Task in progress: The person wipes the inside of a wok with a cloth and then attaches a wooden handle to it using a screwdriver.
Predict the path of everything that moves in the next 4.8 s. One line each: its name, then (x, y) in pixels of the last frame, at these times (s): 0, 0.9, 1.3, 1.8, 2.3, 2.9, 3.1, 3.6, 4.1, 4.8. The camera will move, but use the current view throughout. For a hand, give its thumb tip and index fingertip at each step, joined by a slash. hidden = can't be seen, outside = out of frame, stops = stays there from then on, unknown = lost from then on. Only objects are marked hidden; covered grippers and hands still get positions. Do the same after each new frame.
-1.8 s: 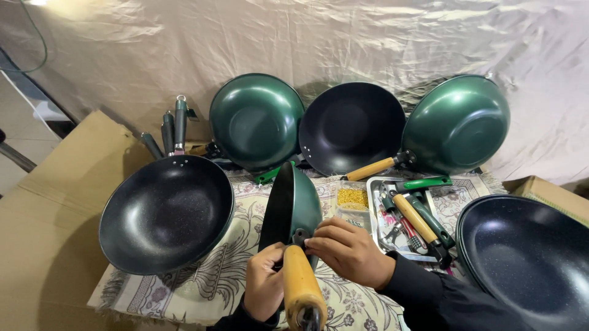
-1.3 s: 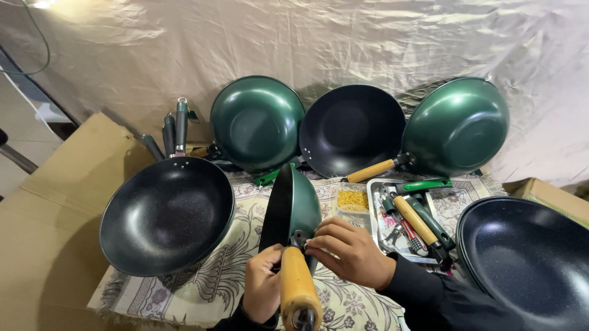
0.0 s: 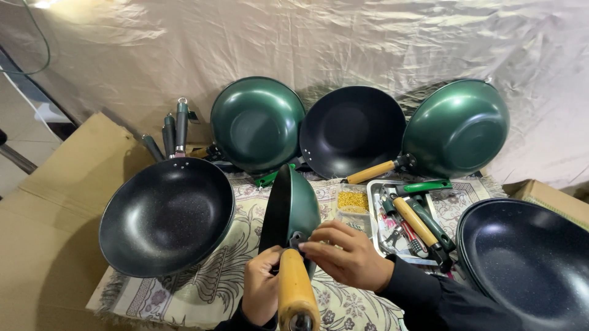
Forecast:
wooden wok handle: (296, 289) (297, 290) (299, 290) (300, 290) (302, 292) (293, 286) (289, 279) stops
left hand: (297, 262)/(290, 277) (298, 262)/(295, 273) (300, 264)/(295, 274) (299, 265)/(296, 273) (302, 261)/(295, 277) (296, 261)/(289, 276) (292, 267)/(279, 278) (297, 271)/(280, 280) (298, 271)/(284, 281) (300, 272)/(301, 269)
right hand: (307, 254)/(302, 243) (309, 254)/(305, 245) (307, 256)/(309, 246) (310, 257)/(307, 248) (311, 258)/(308, 248) (305, 257)/(312, 250) (310, 256)/(304, 246) (306, 260)/(307, 250) stops

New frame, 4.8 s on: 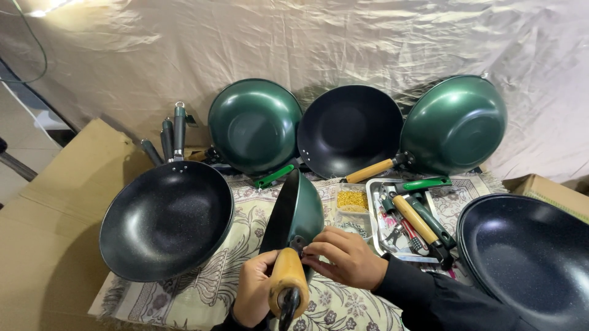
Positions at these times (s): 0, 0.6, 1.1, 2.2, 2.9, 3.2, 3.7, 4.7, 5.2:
wooden wok handle: (288, 279) (290, 274) (293, 274) (296, 275) (296, 275) (296, 274) (295, 274) (302, 275) (317, 285)
left hand: (298, 272)/(300, 268) (297, 269)/(295, 277) (300, 266)/(292, 279) (300, 264)/(304, 267) (299, 263)/(303, 265) (299, 262)/(302, 265) (300, 265)/(301, 253) (296, 264)/(296, 252) (305, 270)/(304, 259)
right hand: (303, 263)/(306, 249) (304, 264)/(308, 255) (307, 265)/(306, 254) (305, 266)/(308, 254) (309, 266)/(306, 255) (304, 266)/(306, 254) (314, 264)/(305, 256) (306, 264)/(308, 254) (309, 259)/(295, 241)

